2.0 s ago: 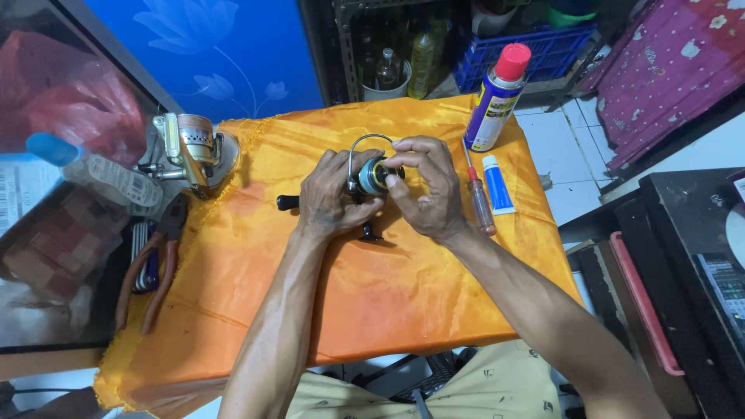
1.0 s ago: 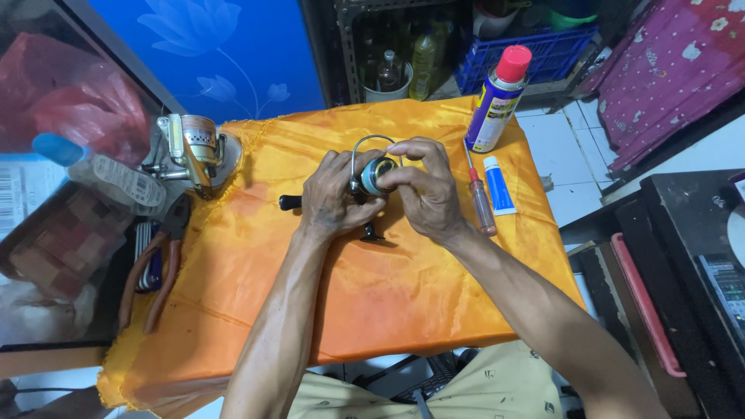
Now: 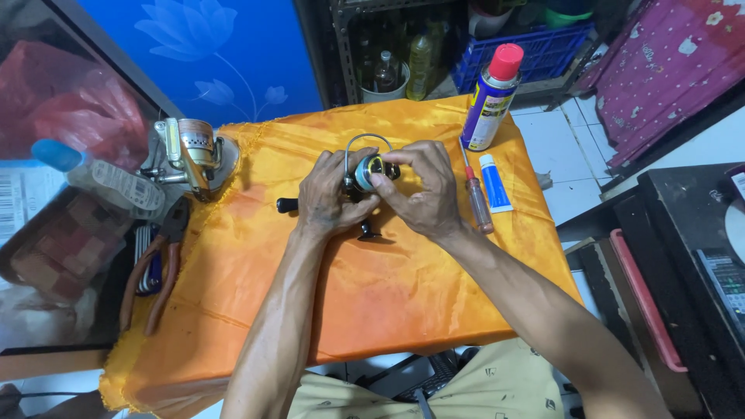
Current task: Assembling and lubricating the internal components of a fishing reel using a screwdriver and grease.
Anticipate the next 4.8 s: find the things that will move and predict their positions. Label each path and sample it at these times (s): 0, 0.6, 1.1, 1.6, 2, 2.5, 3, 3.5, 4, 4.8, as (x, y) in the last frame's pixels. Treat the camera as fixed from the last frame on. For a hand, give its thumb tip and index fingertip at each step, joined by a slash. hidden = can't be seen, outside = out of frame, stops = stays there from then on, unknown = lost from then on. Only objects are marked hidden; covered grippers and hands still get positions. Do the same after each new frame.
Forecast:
left hand: (378, 192)/(372, 152) (383, 195)/(377, 155) (384, 195)/(376, 155) (384, 197)/(376, 156) (379, 196)/(372, 153) (383, 196)/(369, 148) (359, 173)/(372, 158) stops
right hand: (375, 177)/(383, 158) (385, 176)/(388, 158) (384, 174)/(390, 160) (381, 177)/(393, 158) (393, 165)/(382, 167) (390, 163)/(373, 170) (376, 178)/(371, 167) (391, 167)/(379, 188) (397, 154)/(383, 166) (377, 178)/(381, 154)

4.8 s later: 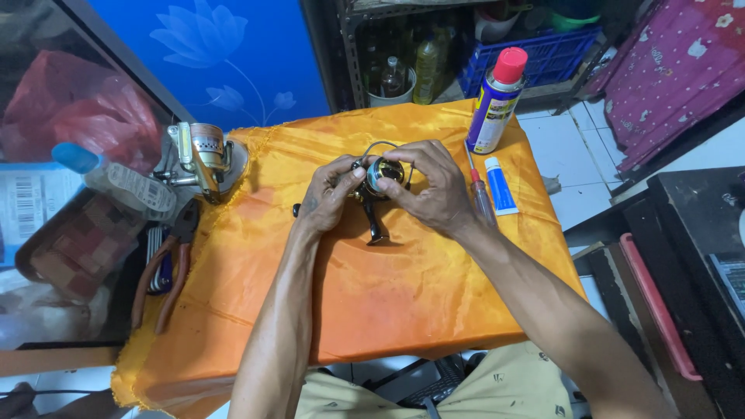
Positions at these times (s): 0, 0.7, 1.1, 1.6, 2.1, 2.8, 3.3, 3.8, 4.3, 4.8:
black and gold fishing reel body: (360, 186) (359, 185) (352, 174) (344, 164) (346, 151) stops
reel spool with blue line: (381, 177) (384, 173) (405, 153) (413, 150) (409, 153) (391, 180) (392, 173) (352, 202) (344, 207) (334, 200)
round black drag knob: (391, 173) (411, 157) (423, 147) hidden hidden hidden hidden (365, 201) (355, 205) (398, 157)
left hand: (364, 170)/(378, 167) (386, 202)/(377, 161) (371, 183)/(359, 146) (358, 177)/(337, 138) (351, 166)/(359, 127) (310, 178)/(349, 199) (316, 186)/(345, 179) (382, 243)/(368, 191) (376, 234)/(359, 197) (355, 223)/(349, 192)
right hand: (382, 179)/(386, 156) (379, 177)/(376, 144) (412, 150)/(408, 116) (433, 131)/(418, 118) (423, 136)/(410, 127) (400, 151)/(372, 151) (406, 150)/(384, 148) (348, 222)/(353, 183) (357, 205)/(351, 199) (405, 154)/(396, 149)

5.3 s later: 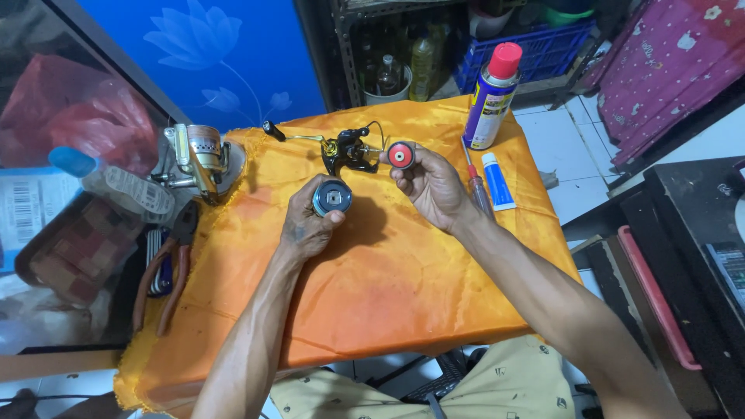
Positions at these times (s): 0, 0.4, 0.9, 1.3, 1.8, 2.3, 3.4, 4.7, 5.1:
reel spool with blue line: (333, 198) (334, 197) (321, 201) (304, 207) stops
round black drag knob: (400, 155) (398, 153) (390, 157) (380, 173) (371, 182) (370, 182) (367, 187) (347, 178) (342, 175)
small red disc cover: (399, 155) (398, 153) (390, 157) (380, 173) (370, 182) (369, 182) (366, 187) (347, 178) (342, 175)
left hand: (346, 213)/(346, 192) (342, 211)/(340, 189) (331, 207)/(319, 192) (315, 220)/(304, 200) (331, 209)/(310, 189) (379, 188)/(369, 155) (366, 194)/(368, 169) (349, 182)/(351, 167) (331, 174)/(349, 162)
right hand: (407, 152)/(400, 149) (405, 150)/(393, 138) (402, 151)/(387, 138) (388, 164)/(372, 153) (379, 175)/(374, 161) (381, 175)/(375, 167) (367, 194)/(371, 189) (361, 211)/(364, 190) (349, 205)/(342, 187)

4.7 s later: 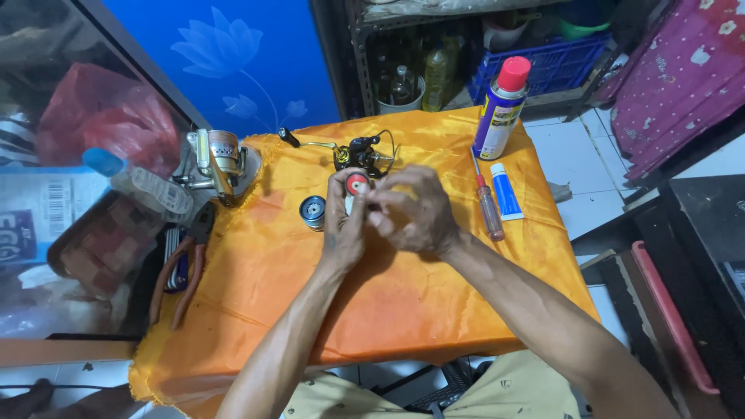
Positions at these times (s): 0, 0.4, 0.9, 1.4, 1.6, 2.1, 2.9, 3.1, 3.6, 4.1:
round black drag knob: (356, 184) (351, 181) (374, 205) (366, 210) (363, 207) (354, 199) (367, 193) (370, 195) stops
small red disc cover: (356, 184) (351, 181) (358, 195) (366, 210) (363, 206) (354, 198) (369, 192) (371, 195) stops
crumpled white tissue: (349, 205) (363, 206) (371, 192) (363, 197) (365, 194) (391, 199) (405, 202) (406, 201) (406, 199) (403, 204)
left hand: (358, 188)/(361, 173) (341, 179)/(359, 169) (369, 191)/(385, 172) (346, 184)/(387, 185) (339, 177)/(392, 182) (328, 189)/(362, 169) (359, 197)/(362, 164) (363, 198)/(367, 165) (362, 198)/(369, 166) (359, 193)/(378, 167)
right hand: (369, 216)/(372, 195) (357, 210)/(351, 192) (378, 189)/(367, 177) (374, 204)/(359, 191) (365, 217)/(350, 211) (396, 191)/(381, 192) (371, 203)/(373, 184) (373, 205)/(376, 184) (375, 207)/(379, 189) (372, 207)/(378, 197)

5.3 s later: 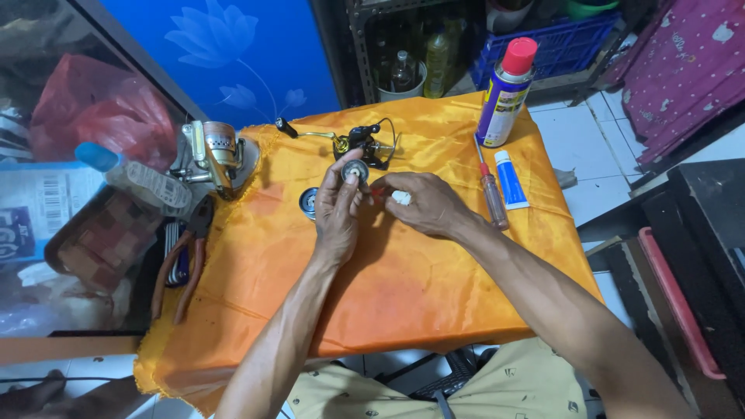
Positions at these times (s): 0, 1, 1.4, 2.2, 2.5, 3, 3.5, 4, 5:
round black drag knob: (355, 173) (389, 161) (377, 138) (429, 171) (425, 167) (427, 172) (441, 193) (440, 216) (441, 218)
crumpled white tissue: (400, 197) (378, 201) (388, 197) (403, 193) (401, 189) (403, 192) (417, 207) hidden hidden
screwdriver shaft with red collar: (484, 169) (484, 169) (484, 169) (469, 171) (465, 166) (461, 167) (477, 141) (491, 117) (509, 242)
left hand: (352, 178)/(354, 153) (383, 164)/(392, 148) (381, 139)/(382, 122) (428, 179)/(424, 153) (427, 174)/(424, 146) (433, 180)/(428, 144) (449, 210)/(450, 174) (442, 245)/(437, 195) (440, 232)/(445, 205)
right hand: (383, 201)/(372, 189) (370, 216)/(373, 212) (396, 205)/(387, 193) (467, 184)/(472, 172) (469, 175)/(464, 161) (466, 175)/(464, 167) (482, 149)/(476, 133) (495, 127)/(489, 105) (481, 231)/(470, 226)

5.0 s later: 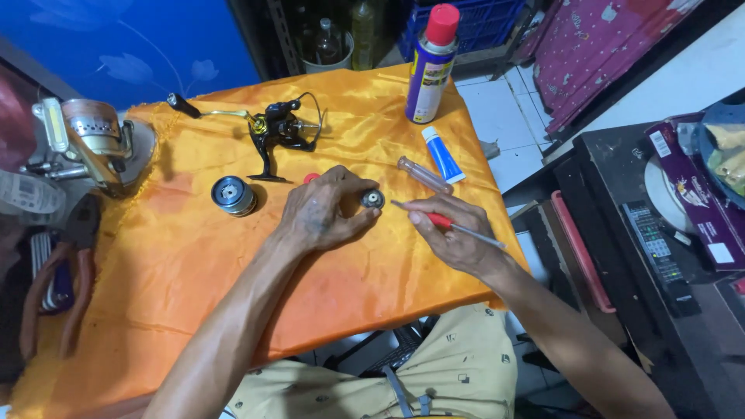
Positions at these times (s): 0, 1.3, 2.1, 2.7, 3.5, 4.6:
screwdriver shaft with red collar: (440, 220) (412, 225) (410, 214) (414, 211) stops
right hand: (412, 211)/(401, 207) (392, 215)/(387, 215) (384, 205)/(382, 206) (385, 205)/(381, 207) (384, 203)/(387, 206) (385, 200)/(387, 201)

